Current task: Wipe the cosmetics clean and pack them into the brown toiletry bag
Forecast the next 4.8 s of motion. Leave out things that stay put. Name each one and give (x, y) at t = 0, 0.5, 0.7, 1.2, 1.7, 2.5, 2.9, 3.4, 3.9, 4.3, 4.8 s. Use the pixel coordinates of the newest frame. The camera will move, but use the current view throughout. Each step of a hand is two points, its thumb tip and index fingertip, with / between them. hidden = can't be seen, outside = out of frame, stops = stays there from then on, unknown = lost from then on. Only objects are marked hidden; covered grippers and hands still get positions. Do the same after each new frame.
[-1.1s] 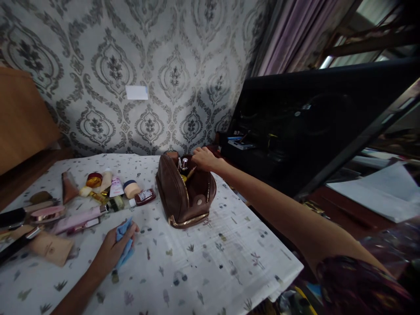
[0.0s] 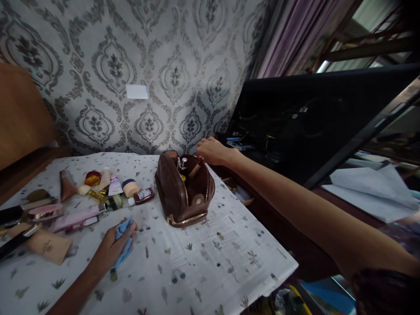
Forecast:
blue cleaning cloth: (123, 240) (124, 239) (124, 239) (124, 239) (124, 240) (125, 235) (122, 238) (123, 227) (97, 243) (97, 247) (93, 256)
large pale pink tube: (77, 217) (77, 217) (77, 217) (77, 217) (77, 217) (77, 217) (77, 217) (77, 217) (77, 217) (63, 221) (65, 222)
left hand: (135, 223)/(135, 235) (136, 222)/(136, 235) (137, 222)/(136, 235) (137, 222)/(136, 235) (137, 223)/(135, 235) (139, 219)/(137, 230) (135, 218)/(133, 227) (126, 223)/(128, 220) (95, 219)/(101, 205) (100, 223)/(107, 214) (95, 224)/(106, 212)
right hand: (200, 158)/(201, 157) (208, 149)/(205, 152) (205, 152)/(203, 154) (198, 162)/(197, 163) (185, 186)/(181, 186) (172, 181)/(174, 192) (134, 215)/(133, 222) (134, 215)/(132, 220) (134, 218)/(132, 223) stops

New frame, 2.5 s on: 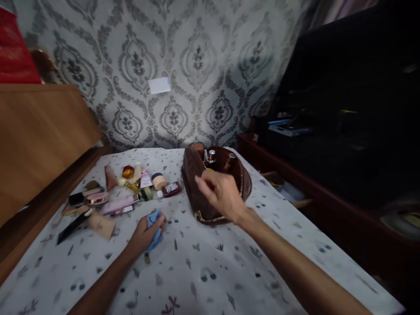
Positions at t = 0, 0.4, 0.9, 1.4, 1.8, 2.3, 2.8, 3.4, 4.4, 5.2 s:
blue cleaning cloth: (154, 227) (152, 229) (153, 218) (133, 229) (133, 233) (130, 241) (140, 225) (143, 224) hidden hidden
large pale pink tube: (119, 205) (119, 205) (119, 205) (119, 205) (106, 209) (108, 210) (117, 207) (122, 207) stops
left hand: (166, 214)/(165, 224) (162, 213)/(161, 220) (155, 215)/(157, 212) (131, 209)/(135, 196) (134, 213)/(139, 205) (130, 213)/(138, 203) (139, 216)/(146, 207) (156, 228)/(157, 219) (154, 228)/(151, 232) (150, 226)/(150, 228)
right hand: (198, 176)/(201, 188) (161, 209)/(161, 216) (162, 209)/(161, 213) (162, 212)/(160, 216) stops

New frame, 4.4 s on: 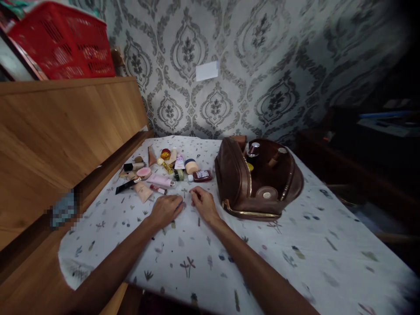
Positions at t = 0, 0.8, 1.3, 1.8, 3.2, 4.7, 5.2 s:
blue cleaning cloth: hidden hidden hidden hidden (180, 190) (175, 202) (172, 195)
round amber jar with gold lid: (165, 154) (165, 154) (165, 154) (166, 154) (184, 199) (180, 193) (178, 196)
left hand: (183, 203)/(179, 206) (180, 200)/(179, 202) (171, 186)/(176, 184) (170, 154)/(164, 154) (190, 189)/(187, 189) (184, 181)/(183, 181) (175, 176)/(183, 180)
right hand: (191, 192)/(190, 196) (191, 192)/(189, 196) (191, 192)/(190, 196) (192, 194)/(188, 196) (178, 209)/(184, 192) (178, 204)/(185, 182) (174, 209)/(181, 185)

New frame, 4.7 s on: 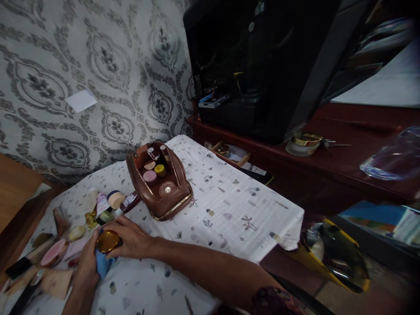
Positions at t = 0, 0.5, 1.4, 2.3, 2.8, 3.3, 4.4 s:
blue cleaning cloth: (102, 259) (95, 255) (120, 256) (115, 232) (115, 231) (115, 231) (122, 240)
round amber jar with gold lid: (108, 242) (101, 249) (96, 221) hidden hidden hidden hidden
left hand: (101, 227)/(105, 227) (89, 231)/(102, 226) (119, 216)/(127, 213) (147, 208)/(152, 196) (148, 207)/(153, 196) (148, 208)/(152, 196) (124, 241)/(124, 234)
right hand: (102, 261)/(100, 230) (94, 275)/(92, 240) (104, 234)/(105, 199) unknown

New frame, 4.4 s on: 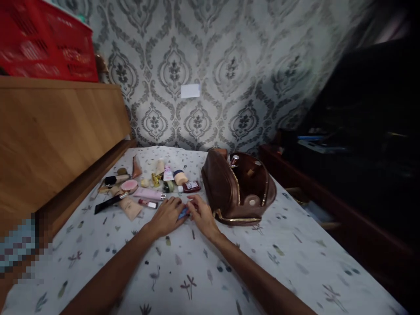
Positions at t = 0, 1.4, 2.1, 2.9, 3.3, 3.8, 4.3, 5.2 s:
blue cleaning cloth: (183, 213) hidden (194, 227) (178, 222) (167, 216) (160, 214) (160, 214) (169, 214)
large pale pink tube: (148, 193) (146, 192) (175, 204) (183, 215) (177, 213) (176, 215) (175, 211) (182, 224)
left hand: (186, 216)/(185, 209) (166, 203)/(169, 201) (193, 226)/(196, 223) (185, 205)/(184, 207) (172, 198)/(173, 199) (165, 191)/(165, 193) (160, 183)/(173, 192) (173, 192)/(172, 201)
right hand: (188, 204)/(186, 199) (187, 210)/(184, 211) (190, 201)/(185, 209) (179, 220)/(181, 214) (180, 224)/(178, 206) (180, 226)/(176, 210) (178, 219)/(175, 211) (177, 217)/(176, 216)

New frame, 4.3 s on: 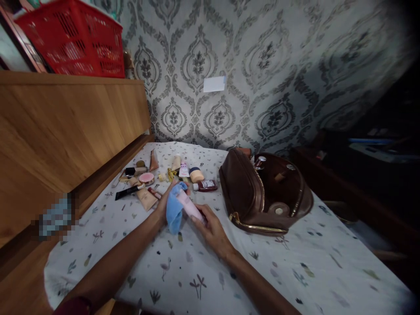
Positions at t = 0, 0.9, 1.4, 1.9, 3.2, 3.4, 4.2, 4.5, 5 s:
blue cleaning cloth: (175, 208) (183, 209) (196, 221) (197, 221) (181, 203) (180, 201) (181, 201) (181, 201) (177, 199)
large pale pink tube: (190, 207) (196, 222) (204, 197) (212, 199) (205, 199) (204, 199) (201, 202) (202, 202) (196, 204)
left hand: (177, 178)/(189, 188) (189, 189)/(187, 197) (205, 206)/(203, 200) (207, 208)/(203, 210) (187, 186)/(183, 191) (184, 183)/(181, 190) (186, 187)/(181, 189) (184, 187)/(180, 189) (180, 186)/(176, 190)
right hand: (193, 216)/(190, 208) (192, 214)/(190, 212) (201, 207)/(199, 200) (211, 202)/(208, 197) (216, 199)/(212, 201) (217, 199)/(212, 201) (208, 201)/(207, 205) (210, 200)/(208, 204) (203, 210)/(204, 202)

